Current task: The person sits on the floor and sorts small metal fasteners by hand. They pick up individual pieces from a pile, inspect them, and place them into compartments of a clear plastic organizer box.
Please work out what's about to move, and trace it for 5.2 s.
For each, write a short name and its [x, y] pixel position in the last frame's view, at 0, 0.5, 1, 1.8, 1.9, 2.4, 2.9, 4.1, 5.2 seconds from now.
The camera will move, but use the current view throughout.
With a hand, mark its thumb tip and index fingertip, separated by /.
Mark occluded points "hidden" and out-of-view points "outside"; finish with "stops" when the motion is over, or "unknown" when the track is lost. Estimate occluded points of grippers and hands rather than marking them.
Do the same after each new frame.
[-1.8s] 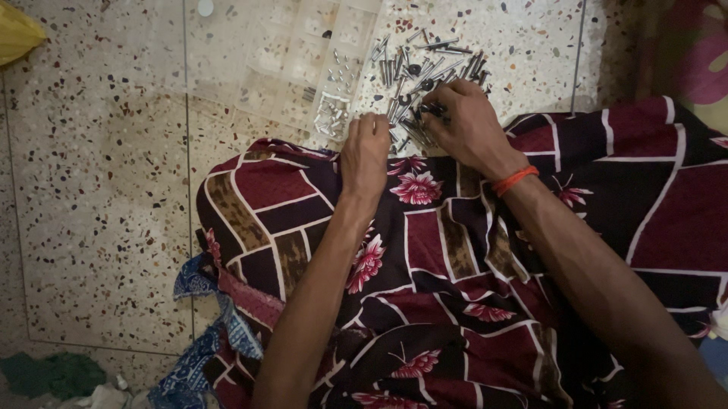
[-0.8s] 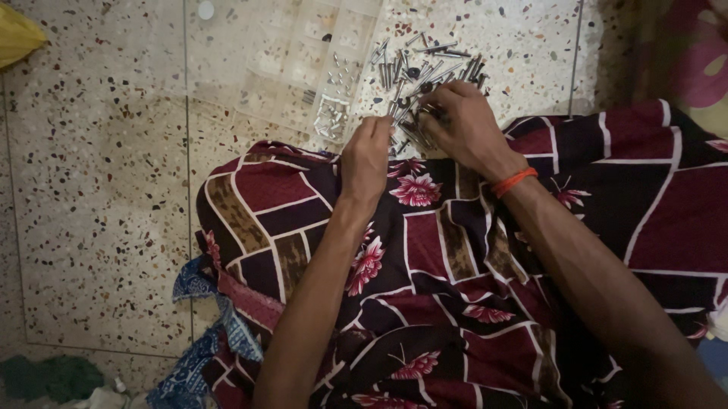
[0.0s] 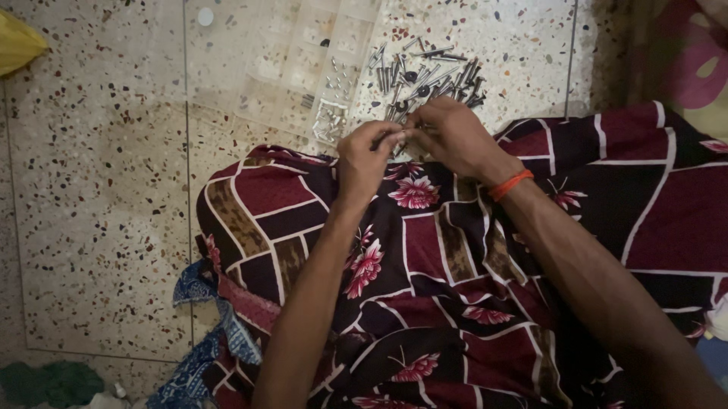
small dark metal screw: [406, 131] [402, 131] [409, 129] [405, 123] [404, 122] [404, 122] [405, 115] hidden hidden
left hand: [397, 136]/[398, 127] [401, 136]/[401, 111] [404, 138]/[404, 117] [397, 129]/[401, 119] [397, 130]/[401, 119] [402, 134]/[407, 125] [404, 124]/[407, 122] [314, 107]/[322, 86] [285, 106]/[292, 81]
right hand: [410, 138]/[416, 134] [411, 139]/[413, 125] [407, 144]/[412, 124] [416, 129]/[414, 122] [417, 127]/[413, 120] [411, 120]/[408, 106] [416, 119]/[413, 107] [399, 132]/[397, 104] [400, 130]/[399, 107]

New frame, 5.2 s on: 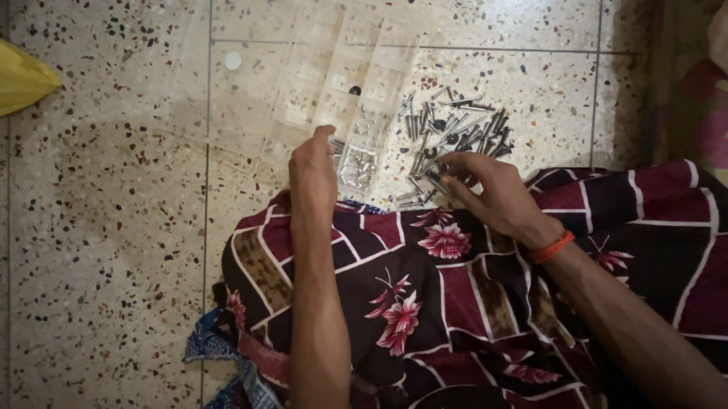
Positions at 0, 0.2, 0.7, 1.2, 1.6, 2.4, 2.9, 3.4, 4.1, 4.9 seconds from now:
left hand: [320, 153]/[327, 127] [321, 153]/[325, 125] [315, 154]/[314, 127] [317, 149]/[310, 127] [320, 148]/[312, 124] [323, 150]/[314, 124] [318, 151]/[307, 122] [387, 155]/[385, 130] [437, 179]/[417, 151] [435, 194]/[417, 167]
right hand: [445, 183]/[443, 159] [445, 184]/[442, 160] [446, 185]/[442, 163] [445, 187]/[440, 171] [446, 187]/[441, 172] [443, 188]/[440, 176] [456, 180]/[452, 168] [484, 164]/[478, 150] [499, 163]/[494, 136] [500, 202]/[492, 173]

